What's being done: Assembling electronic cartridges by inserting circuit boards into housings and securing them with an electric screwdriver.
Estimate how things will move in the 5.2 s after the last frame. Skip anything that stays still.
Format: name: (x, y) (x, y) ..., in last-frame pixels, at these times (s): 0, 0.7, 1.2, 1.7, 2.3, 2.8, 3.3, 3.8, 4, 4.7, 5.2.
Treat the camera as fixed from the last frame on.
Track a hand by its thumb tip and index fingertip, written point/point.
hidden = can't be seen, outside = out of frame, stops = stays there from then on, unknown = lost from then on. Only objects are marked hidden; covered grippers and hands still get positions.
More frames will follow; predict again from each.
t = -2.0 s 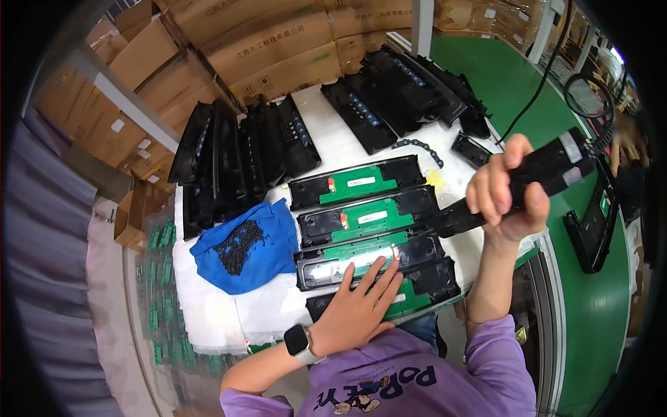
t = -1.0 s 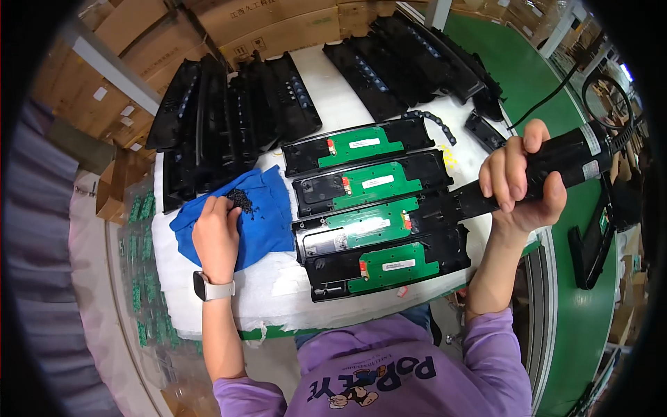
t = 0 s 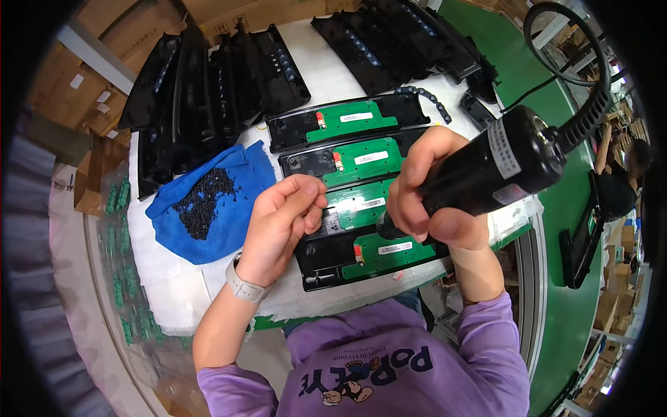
black electric screwdriver: (474, 175) (510, 186) (495, 187) (468, 162) (432, 177) (461, 174) (470, 175) (421, 124) (388, 128) (341, 111) (379, 130)
left hand: (310, 184)/(324, 188) (334, 219)/(340, 214) (345, 237)/(346, 231) (304, 200)/(316, 191) (295, 185)/(305, 190) (313, 194)/(316, 200) (334, 222)/(330, 220) (277, 178)/(289, 171) (253, 169)/(266, 161) (286, 183)/(287, 180) (294, 185)/(303, 185)
right hand: (425, 228)/(415, 175) (556, 214)/(513, 142) (542, 202)/(504, 143) (448, 176)/(421, 132) (325, 228)/(345, 188) (445, 208)/(412, 145) (543, 167)/(497, 120) (403, 113)/(372, 93) (321, 154)/(326, 119) (272, 167)/(289, 140) (300, 175)/(305, 136)

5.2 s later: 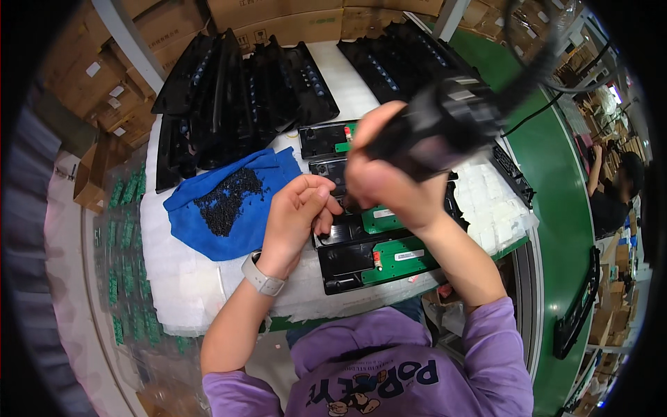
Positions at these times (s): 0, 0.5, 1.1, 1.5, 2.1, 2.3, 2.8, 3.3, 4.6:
black electric screwdriver: (425, 136) (469, 160) (480, 170) (511, 173) (499, 182) (512, 180) (492, 196) (496, 235) (506, 242)
left hand: (325, 188)/(332, 189) (348, 213)/(354, 212) (355, 218)/(355, 202) (319, 185)/(331, 184) (339, 196)/(338, 197) (351, 208)/(349, 215) (369, 235)/(365, 234) (375, 244)/(379, 236) (239, 200)/(230, 197)
right hand: (363, 164)/(364, 136) (515, 131)/(482, 113) (518, 139)/(490, 119) (485, 183)/(477, 155) (445, 190)/(452, 174) (510, 188)/(486, 157) (553, 179)/(520, 143) (496, 257)/(473, 206) (524, 276)/(507, 225)

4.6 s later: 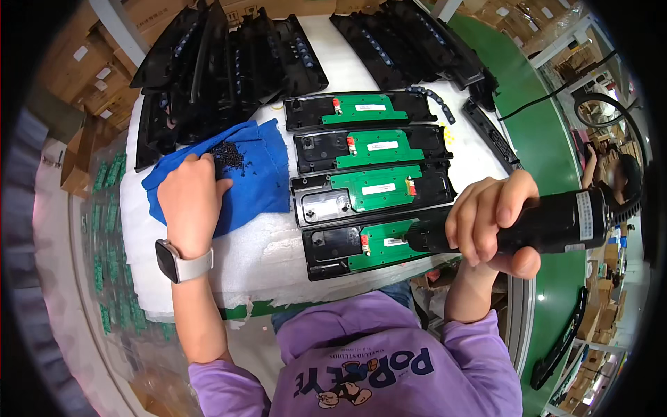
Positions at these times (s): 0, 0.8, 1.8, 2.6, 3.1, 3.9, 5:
black electric screwdriver: (513, 226) (505, 198) (493, 184) (508, 213) (512, 210) (499, 212) (477, 290)
left hand: (219, 176)/(209, 172) (324, 185)/(329, 182) (349, 213)/(351, 203) (361, 226)/(366, 220) (360, 222)/(365, 210) (370, 249)/(375, 211) (363, 250)/(370, 240)
right hand: (531, 265)/(513, 207) (581, 216)/(553, 160) (563, 190)/(529, 138) (470, 235)/(468, 195) (479, 238)/(468, 188) (563, 218)/(529, 176) (419, 316)/(436, 281)

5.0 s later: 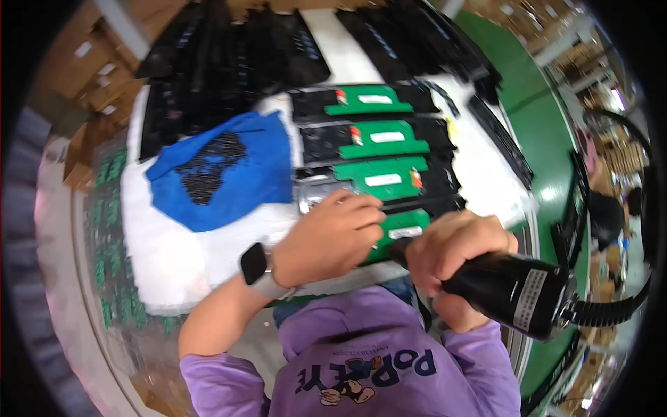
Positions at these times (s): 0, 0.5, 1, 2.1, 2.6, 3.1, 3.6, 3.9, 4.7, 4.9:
black electric screwdriver: (488, 284) (519, 246) (510, 237) (526, 200) (522, 207) (514, 197) (547, 202) (544, 206) (525, 224) (547, 211)
left hand: (371, 244)/(378, 234) (244, 145)/(236, 139) (242, 133)/(239, 133) (345, 181)/(355, 189) (346, 184)/(356, 191) (351, 201)/(356, 196) (347, 196)/(353, 194) (355, 210)/(360, 201) (361, 213)/(365, 200) (360, 213)/(362, 196)
right hand: (429, 310)/(447, 274) (535, 278)/(521, 224) (529, 259)/(512, 210) (587, 234)/(562, 165) (572, 240)/(545, 171) (567, 209)/(535, 150) (555, 218)/(526, 171) (530, 216)/(515, 173) (465, 223)/(480, 199) (543, 233)/(524, 182)

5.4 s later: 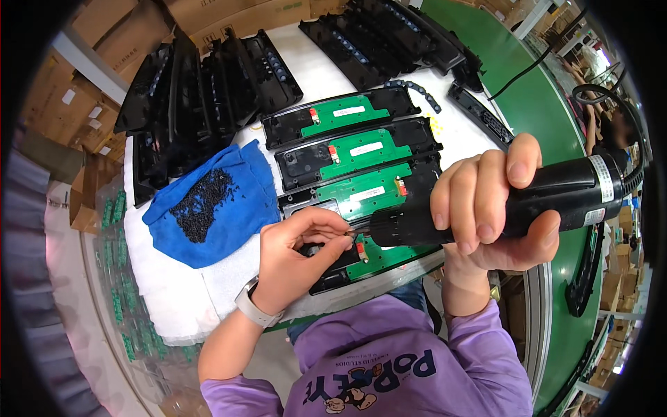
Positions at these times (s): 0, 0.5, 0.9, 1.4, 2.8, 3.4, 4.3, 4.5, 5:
black electric screwdriver: (500, 205) (494, 223) (492, 216) (515, 249) (498, 224) (497, 245) (471, 323) (469, 326) (495, 232)
left hand: (345, 242)/(342, 225) (349, 243)/(350, 230) (351, 249)/(356, 241) (346, 243)/(351, 230) (352, 257)/(360, 243) (347, 241)/(356, 222) (328, 221)/(344, 216) (327, 218)/(341, 215) (314, 205)/(337, 209)
right hand: (562, 227)/(521, 171) (539, 267)/(500, 191) (531, 251)/(479, 179) (511, 292)/(502, 225) (569, 226)/(539, 179) (565, 267)/(535, 218) (437, 368)/(437, 330) (434, 368)/(434, 328) (569, 265)/(542, 206)

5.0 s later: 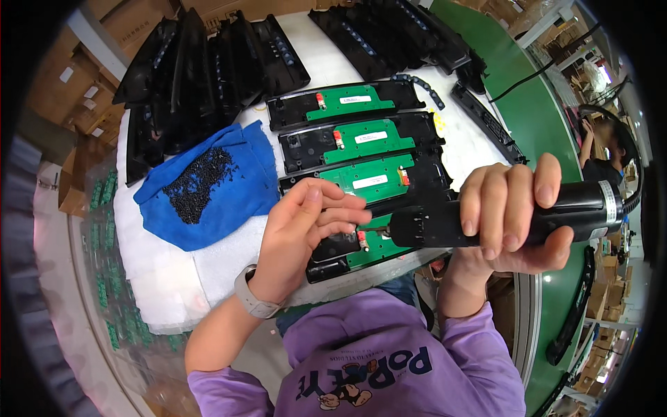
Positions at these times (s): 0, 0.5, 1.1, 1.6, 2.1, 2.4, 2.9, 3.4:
black electric screwdriver: (507, 217) (488, 215) (510, 216) (511, 215) (506, 218) (525, 263) (515, 279) (517, 265)
left hand: (319, 186)/(342, 193) (340, 201)/(364, 207) (352, 226)/(357, 216) (359, 237)/(365, 222) (361, 239)/(369, 230) (357, 227)/(363, 221) (358, 225)/(364, 222) (357, 228)/(359, 216)
right hand: (574, 250)/(551, 193) (544, 236)/(514, 184) (582, 237)/(559, 187) (577, 236)/(550, 181) (572, 221)/(544, 178) (538, 310)/(532, 252) (491, 324)/(500, 274) (505, 311)/(507, 256)

